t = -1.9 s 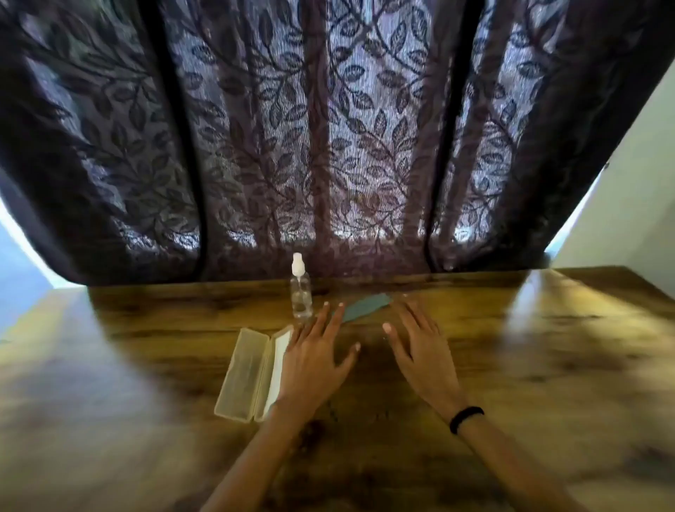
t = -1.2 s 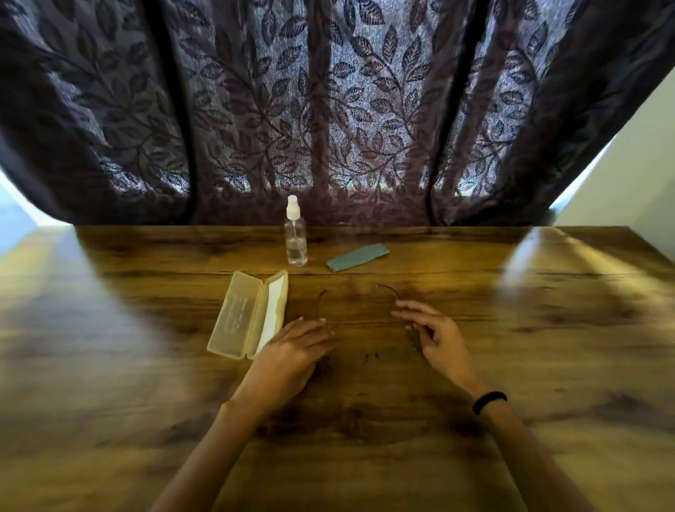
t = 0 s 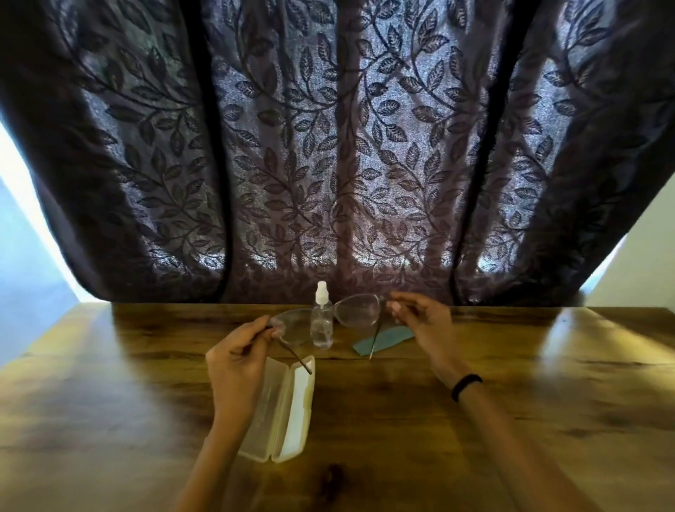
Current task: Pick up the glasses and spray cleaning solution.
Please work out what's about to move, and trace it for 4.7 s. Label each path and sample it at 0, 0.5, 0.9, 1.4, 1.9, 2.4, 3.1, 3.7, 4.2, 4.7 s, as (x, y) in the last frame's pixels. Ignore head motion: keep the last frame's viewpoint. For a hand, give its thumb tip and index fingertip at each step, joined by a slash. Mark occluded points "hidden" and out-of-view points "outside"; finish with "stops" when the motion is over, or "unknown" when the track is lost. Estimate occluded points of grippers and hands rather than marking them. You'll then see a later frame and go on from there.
clear-framed eyeglasses: (328, 309) (283, 306) (292, 300) (343, 283) (375, 296) (375, 297) (370, 298) (367, 295) (331, 276) (325, 315)
clear spray bottle with white nozzle: (322, 318) (321, 317) (349, 296) (442, 301) (416, 344) (411, 337) (451, 336) (444, 351) (438, 369) (438, 369)
left hand: (274, 334)/(274, 310) (236, 339)/(224, 315) (246, 332)/(241, 310) (297, 310)/(294, 290) (322, 315)/(323, 299) (319, 317)/(322, 302) (314, 320)/(317, 303) (309, 318)/(311, 297) (305, 314)/(310, 303) (302, 300)/(301, 282)
right hand: (393, 307)/(390, 294) (306, 324)/(317, 305) (340, 299)/(346, 281) (434, 275)/(444, 238) (386, 327)/(390, 280) (382, 321)/(386, 279) (432, 320)/(451, 305) (435, 316)/(447, 298) (410, 303)/(410, 304) (403, 297)/(403, 298)

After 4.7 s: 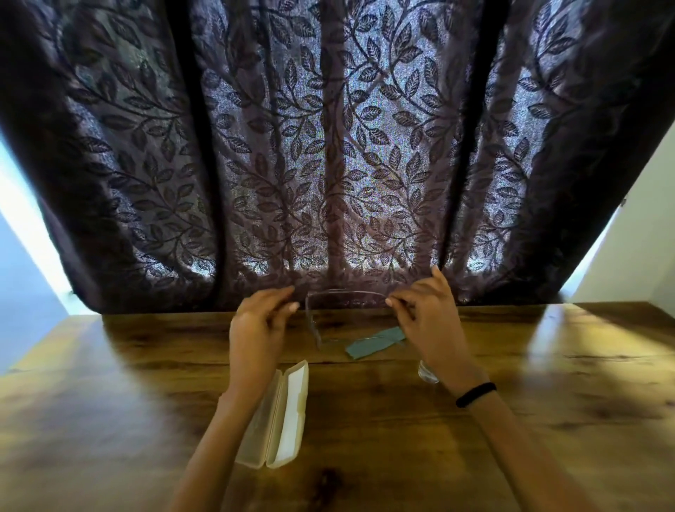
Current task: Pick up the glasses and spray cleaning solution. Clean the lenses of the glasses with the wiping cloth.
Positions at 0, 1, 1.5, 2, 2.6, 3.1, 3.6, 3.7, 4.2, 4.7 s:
clear-framed eyeglasses: (315, 319) (326, 323) (335, 316) (342, 309) (345, 310) (343, 309) (334, 311) (333, 311) (325, 309) (323, 311)
clear spray bottle with white nozzle: (427, 371) (434, 351) (418, 350) (378, 354) (425, 337) (441, 355) (434, 346) stops
teal wiping cloth: (377, 342) (377, 342) (377, 342) (377, 342) (377, 342) (377, 342) (377, 342) (377, 342) (361, 337) (356, 333)
left hand: (293, 305)/(291, 287) (293, 325)/(291, 311) (299, 322)/(295, 308) (305, 320)/(304, 306) (309, 320)/(306, 305) (308, 321)/(304, 308) (301, 324)/(296, 308) (300, 324)/(295, 309) (291, 325)/(287, 311) (292, 326)/(287, 312)
right hand: (392, 298)/(392, 299) (421, 332)/(436, 298) (397, 330)/(425, 290) (354, 328)/(354, 297) (405, 316)/(431, 279) (422, 340)/(446, 314) (399, 321)/(395, 311) (388, 329)/(383, 321) (388, 332)/(380, 327) (379, 326)/(382, 327)

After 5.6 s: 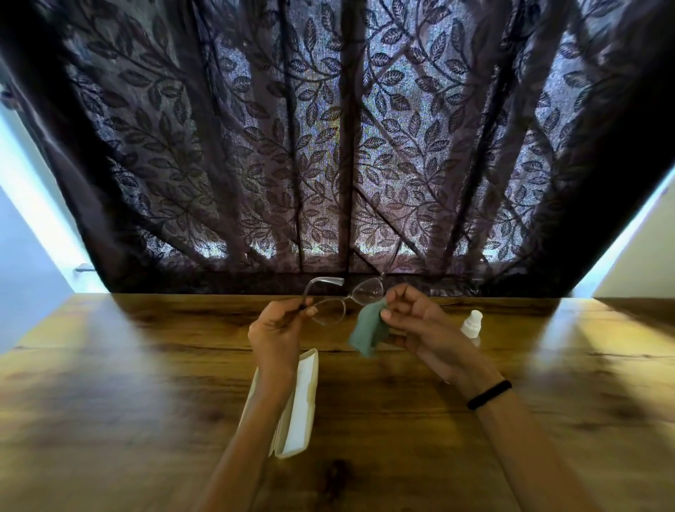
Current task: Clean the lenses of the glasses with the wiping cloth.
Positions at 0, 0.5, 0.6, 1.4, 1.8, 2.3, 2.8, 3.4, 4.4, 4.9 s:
clear-framed eyeglasses: (348, 298) (359, 295) (363, 292) (363, 294) (354, 292) (367, 297) (364, 291) (360, 298) (366, 328) (365, 324)
teal wiping cloth: (369, 327) (355, 323) (351, 325) (350, 315) (343, 327) (348, 329) (346, 307) (351, 327) (379, 331) (385, 321)
left hand: (312, 311)/(307, 296) (331, 318)/(328, 305) (332, 318)/(330, 305) (330, 317)/(330, 306) (319, 318)/(316, 300) (330, 319)/(328, 306) (335, 320)/(332, 307) (324, 315)/(324, 297) (322, 317)/(324, 301) (320, 315)/(316, 297)
right hand: (381, 315)/(385, 304) (362, 302)/(353, 296) (354, 310)/(348, 302) (343, 317)/(349, 294) (343, 322)/(339, 309) (348, 321)/(344, 301) (352, 307)/(355, 290) (343, 323)/(349, 313) (380, 331)/(371, 317) (373, 340)/(387, 313)

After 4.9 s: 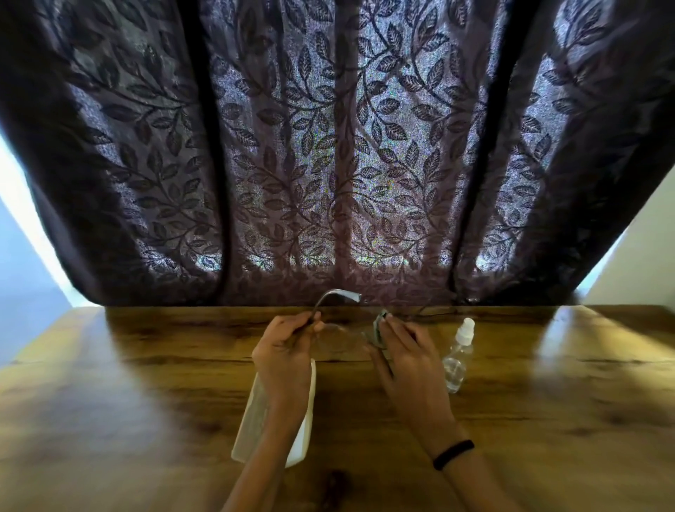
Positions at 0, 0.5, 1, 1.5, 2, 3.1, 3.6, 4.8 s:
clear-framed eyeglasses: (361, 333) (361, 329) (359, 317) (355, 315) (343, 317) (381, 326) (367, 330) (367, 299)
teal wiping cloth: (380, 329) (370, 325) (388, 317) (389, 331) (402, 373) (400, 389) (400, 389) (381, 334)
left hand: (317, 325)/(313, 307) (317, 324)/(313, 308) (315, 313)/(309, 297) (314, 313)/(307, 296) (301, 319)/(297, 306) (311, 321)/(257, 298) (359, 326)/(369, 298) (335, 332)/(333, 321)
right hand: (369, 349)/(382, 322) (369, 340)/(366, 321) (387, 337)/(388, 309) (390, 338)/(386, 331) (396, 378)/(399, 356) (388, 302)/(388, 303) (371, 320)/(367, 310) (375, 312)/(375, 298)

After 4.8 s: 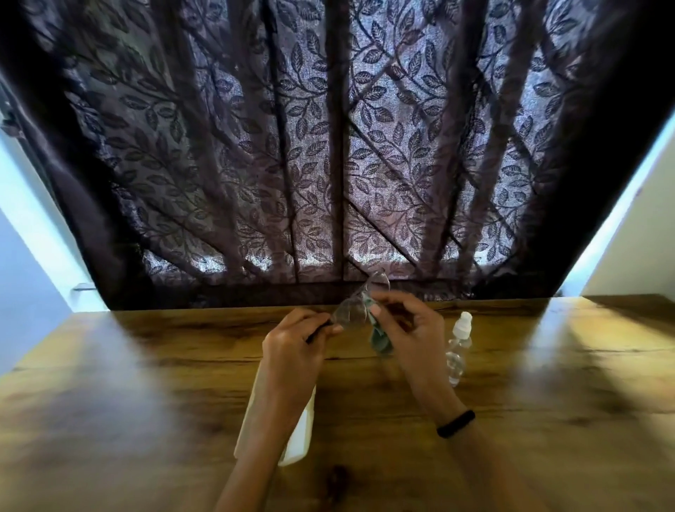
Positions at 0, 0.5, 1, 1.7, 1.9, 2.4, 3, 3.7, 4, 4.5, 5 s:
clear-framed eyeglasses: (364, 296) (357, 292) (362, 291) (368, 281) (357, 289) (363, 288) (357, 297) (358, 301) (361, 300) (355, 289) (344, 283)
teal wiping cloth: (378, 329) (363, 313) (366, 308) (334, 302) (350, 308) (352, 296) (381, 288) (381, 283) (358, 293) (345, 305) (369, 311)
left hand: (333, 329)/(331, 318) (332, 329)/(325, 317) (329, 325)/(329, 312) (328, 314)/(333, 302) (328, 321)/(328, 311) (335, 319)/(335, 308) (324, 328)/(324, 318) (320, 332)/(328, 323) (329, 329)/(335, 317) (323, 325)/(324, 307) (313, 321)/(318, 316)
right hand: (372, 308)/(371, 294) (368, 319)/(356, 300) (379, 314)/(365, 299) (355, 317)/(335, 302) (368, 327)/(349, 310) (372, 313)/(353, 293) (393, 300)/(382, 286) (392, 288)/(381, 274) (370, 302)/(356, 287) (363, 322)/(343, 297) (382, 321)/(369, 302)

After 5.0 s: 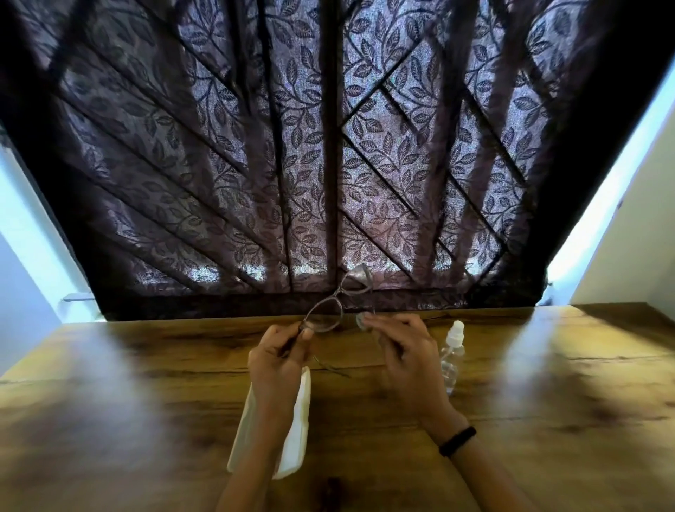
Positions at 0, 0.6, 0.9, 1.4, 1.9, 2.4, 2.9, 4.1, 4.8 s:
clear-framed eyeglasses: (339, 293) (357, 316) (348, 320) (341, 317) (320, 299) (323, 307) (343, 317) (302, 292) (348, 307)
teal wiping cloth: (364, 321) (373, 306) (400, 314) (388, 313) (392, 353) (397, 352) (399, 310) (404, 363) (344, 362)
left hand: (308, 331)/(313, 326) (320, 346)/(326, 343) (307, 356)/(316, 354) (301, 354)/(311, 352) (288, 341)/(296, 334) (291, 350)/(300, 348) (308, 358)/(316, 361) (281, 338)/(288, 329) (322, 343)/(333, 339)
right hand: (376, 331)/(364, 312) (386, 316)/(369, 297) (404, 301)/(392, 292) (385, 309)/(380, 289) (390, 340)/(385, 332) (396, 345)/(396, 335) (383, 305)/(383, 290) (399, 354)/(402, 343) (324, 358)/(323, 351)

